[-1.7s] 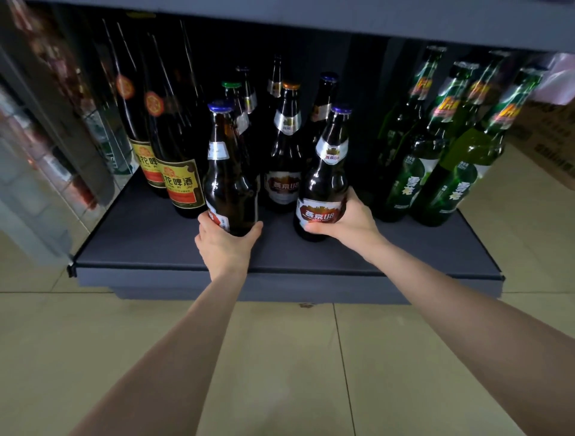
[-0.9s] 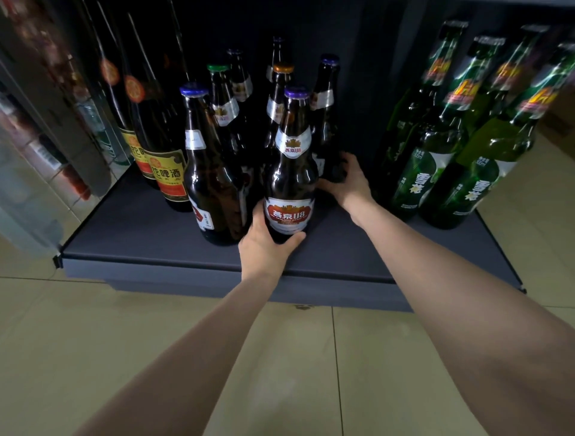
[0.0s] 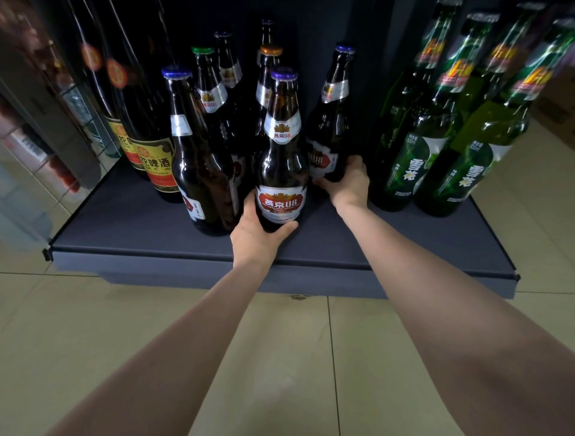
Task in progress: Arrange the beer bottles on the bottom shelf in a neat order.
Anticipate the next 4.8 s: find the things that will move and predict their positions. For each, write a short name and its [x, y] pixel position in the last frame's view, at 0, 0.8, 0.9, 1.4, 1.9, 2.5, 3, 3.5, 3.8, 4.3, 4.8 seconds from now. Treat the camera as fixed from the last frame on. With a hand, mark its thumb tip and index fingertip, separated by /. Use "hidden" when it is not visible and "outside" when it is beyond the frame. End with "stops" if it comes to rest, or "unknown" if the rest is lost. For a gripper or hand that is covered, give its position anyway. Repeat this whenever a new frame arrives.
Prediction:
brown Yanjing beer bottle with violet-blue cap: [282, 166] [288, 165] [299, 160] [336, 148] [345, 138] stops
brown Yanjing beer bottle with blue cap: [328, 126] [331, 107] stops
green Snow beer bottle: [425, 138] [425, 138] [425, 138] [425, 138] [422, 133] [414, 132] [416, 128] [413, 131] [414, 130] [421, 131] [422, 129]
left hand: [295, 219]/[258, 186] [301, 220]/[262, 186] [310, 216]/[272, 183] [340, 199]/[300, 170] [345, 189]/[306, 162] [346, 186]/[308, 158] [328, 201]/[312, 178] [398, 214]/[372, 190] [400, 196]/[365, 170] [395, 194]/[365, 178] [358, 209]/[351, 192]
right hand: [316, 178]/[344, 161] [340, 205]/[351, 165] [352, 211]/[358, 172] [382, 211]/[416, 193] [383, 196]/[416, 184] [374, 192]/[407, 187] [391, 197]/[414, 187] [432, 202]/[466, 193] [432, 196]/[461, 185] [427, 194]/[457, 184] [425, 205]/[452, 194]

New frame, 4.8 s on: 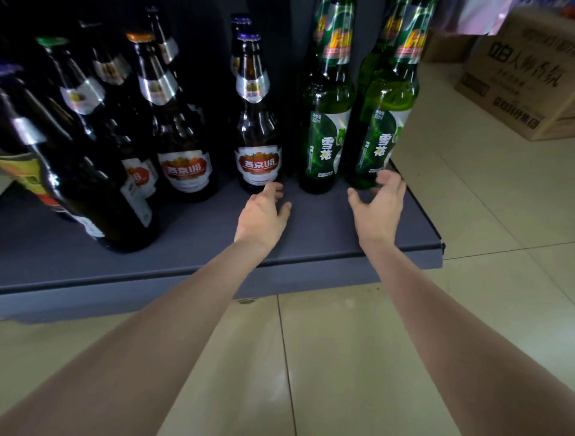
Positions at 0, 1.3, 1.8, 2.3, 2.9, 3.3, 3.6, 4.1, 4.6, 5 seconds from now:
brown Yanjing beer bottle with blue cap: [83, 178] [111, 178] [108, 177] [103, 177] [79, 179] stops
brown Yanjing beer bottle with orange cap: [175, 129] [194, 124] [216, 155] [280, 159] [299, 154] stops
brown Yanjing beer bottle with dark blue cap: [180, 81] [180, 81] [180, 81] [180, 81] [180, 81] [180, 81] [177, 87] [187, 95] [188, 107] [153, 90]
left hand: [286, 201]/[279, 185] [133, 239]/[103, 209] [135, 239]/[105, 213] [136, 237]/[93, 224] [155, 239]/[144, 215] [200, 201]/[182, 183] [197, 191]/[180, 180] [185, 194]/[176, 184] [178, 196]/[169, 183] [184, 218]/[183, 201]
right hand: [353, 188]/[376, 174] [186, 181]/[218, 154] [205, 219]/[234, 187] [258, 221]/[287, 193] [217, 232]/[245, 194] [174, 134]/[207, 108] [179, 135]/[208, 108] [181, 137]/[208, 119] [191, 160]/[227, 130] [241, 219]/[246, 205]

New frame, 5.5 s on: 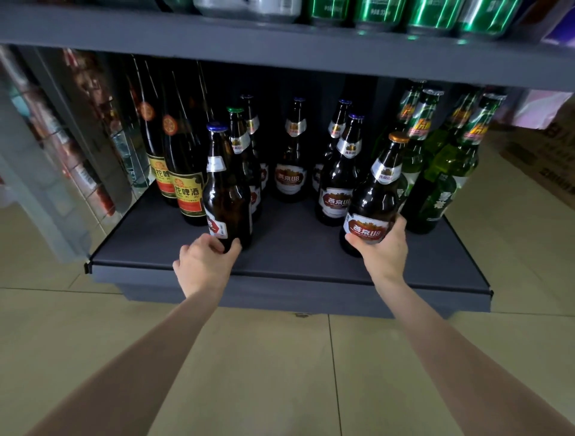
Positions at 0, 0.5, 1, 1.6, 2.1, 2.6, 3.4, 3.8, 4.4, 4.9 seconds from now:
brown Yanjing beer bottle with blue cap: [226, 199] [225, 199] [226, 197] [227, 197] [227, 196] [226, 195] [228, 196] [275, 198] [291, 177] [293, 173]
brown Yanjing beer bottle with orange cap: [376, 200] [337, 201] [293, 180] [290, 171] [289, 165] [290, 158] [288, 144] stops
left hand: [235, 238]/[220, 249] [243, 247]/[210, 219] [242, 246]/[211, 216] [243, 246]/[210, 217] [243, 245]/[210, 215] [243, 244]/[208, 215] [246, 246]/[213, 211] [284, 249]/[259, 213] [299, 223]/[274, 201] [304, 218]/[278, 203]
right hand: [344, 233]/[383, 211] [316, 237]/[347, 208] [276, 215]/[305, 193] [274, 207]/[307, 185] [275, 199]/[308, 178] [278, 189]/[308, 171] [288, 219]/[308, 195] [327, 227]/[353, 209] [315, 214]/[348, 201] [314, 217]/[346, 205]

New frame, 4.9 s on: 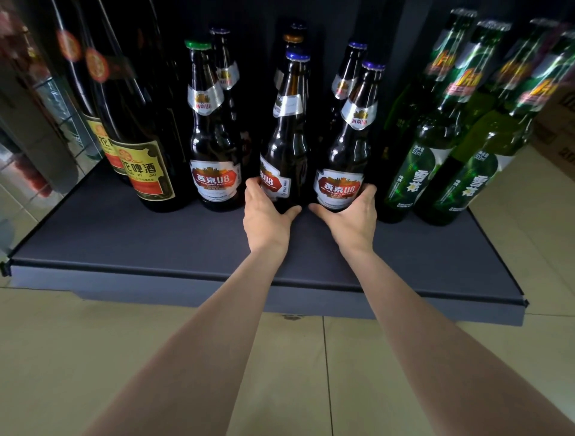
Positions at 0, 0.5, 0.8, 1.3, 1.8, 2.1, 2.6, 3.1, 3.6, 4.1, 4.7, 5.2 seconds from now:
brown Yanjing beer bottle with green cap: [212, 141] [212, 141] [212, 141] [212, 141] [212, 141] [212, 141] [212, 141] [216, 141] [224, 141] stops
tall brown beer bottle with yellow label: [127, 117] [127, 117] [127, 117] [127, 117] [127, 117] [127, 117] [127, 117] [138, 117] [142, 119] [148, 120] [157, 119] [179, 137]
tall brown beer bottle with yellow label: [86, 94] [86, 94] [86, 94] [86, 94] [86, 94] [86, 94] [86, 94] [86, 94] [86, 94] [86, 94] [108, 95] [113, 96]
left hand: [298, 204]/[264, 184] [302, 201]/[265, 185] [302, 202]/[262, 184] [305, 200]/[259, 179] [296, 206]/[255, 172] [297, 204]/[258, 176] [172, 208]/[144, 207] [171, 194]/[126, 168] [166, 197]/[126, 170] [119, 190]/[92, 166] [141, 171]/[102, 139] [152, 171]/[108, 138]
right hand: [310, 204]/[351, 189] [310, 205]/[351, 191] [310, 204]/[351, 190] [310, 205]/[353, 190] [309, 205]/[351, 190] [309, 204]/[350, 188] [214, 215]/[251, 176] [204, 197]/[245, 171] [209, 195]/[252, 171] [194, 212]/[230, 185] [132, 190]/[183, 160] [146, 213]/[192, 174]

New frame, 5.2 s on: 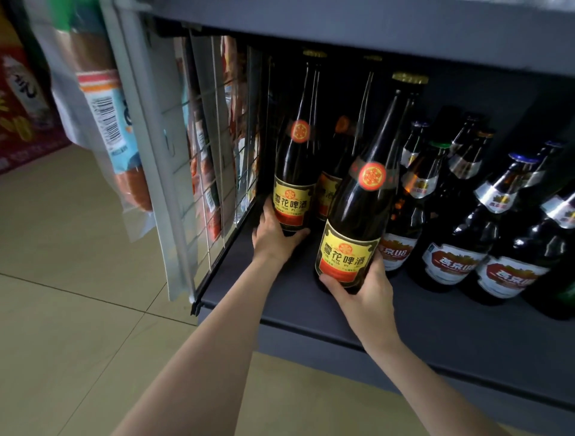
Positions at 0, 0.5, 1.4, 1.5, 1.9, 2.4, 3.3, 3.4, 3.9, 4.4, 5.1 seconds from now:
tall brown beer bottle with yellow label: [361, 209] [365, 214] [482, 257] [505, 254] [511, 251] [510, 262] stops
tall brown beer bottle with yellow label: [296, 165] [292, 165] [289, 165] [289, 165] [289, 165] [289, 165] [281, 159] [280, 161] [281, 157] [283, 158] [282, 172]
left hand: [305, 228]/[270, 195] [294, 226]/[261, 196] [315, 253]/[274, 222] [320, 255]/[285, 229] [354, 265]/[324, 242] [295, 241]/[252, 216] [293, 222]/[254, 198] [294, 222]/[254, 198] [292, 221]/[255, 197] [293, 220]/[257, 196] [295, 236]/[262, 211]
right hand: [319, 275]/[356, 240] [325, 280]/[358, 245] [420, 327]/[453, 288] [443, 323]/[478, 289] [468, 322]/[508, 295] [318, 264]/[332, 230] [318, 210]/[348, 196] [318, 210]/[348, 196] [314, 211]/[349, 199] [322, 219]/[355, 200] [323, 259]/[332, 226]

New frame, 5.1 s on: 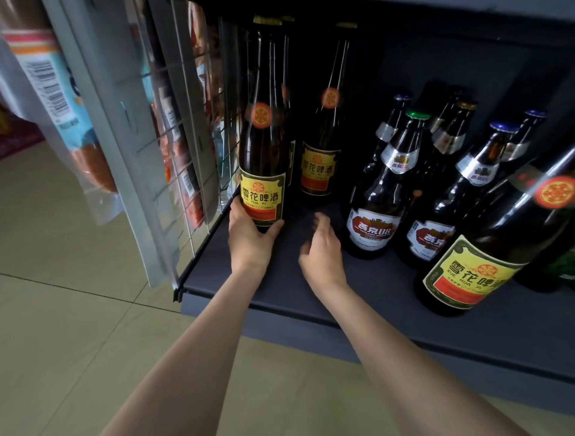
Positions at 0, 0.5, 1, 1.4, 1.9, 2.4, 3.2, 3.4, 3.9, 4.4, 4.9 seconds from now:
tall brown beer bottle with yellow label: [508, 229] [508, 229] [508, 229] [508, 229] [508, 229] [508, 229] [508, 229] [508, 229] [445, 220] [328, 176] [324, 164]
left hand: [281, 219]/[247, 195] [278, 231]/[239, 201] [280, 230]/[241, 201] [279, 231]/[240, 201] [280, 230]/[241, 202] [279, 231]/[241, 201] [278, 256]/[261, 233] [324, 274]/[314, 244] [387, 301]/[370, 248] [329, 255]/[301, 214] [331, 234]/[290, 211]
right hand: [309, 242]/[318, 208] [317, 248]/[330, 218] [355, 243]/[393, 232] [355, 240]/[390, 232] [355, 238]/[390, 230] [357, 248]/[386, 238] [366, 292]/[385, 263] [447, 330]/[459, 317] [421, 297]/[444, 257] [314, 243]/[344, 214] [355, 245]/[397, 225]

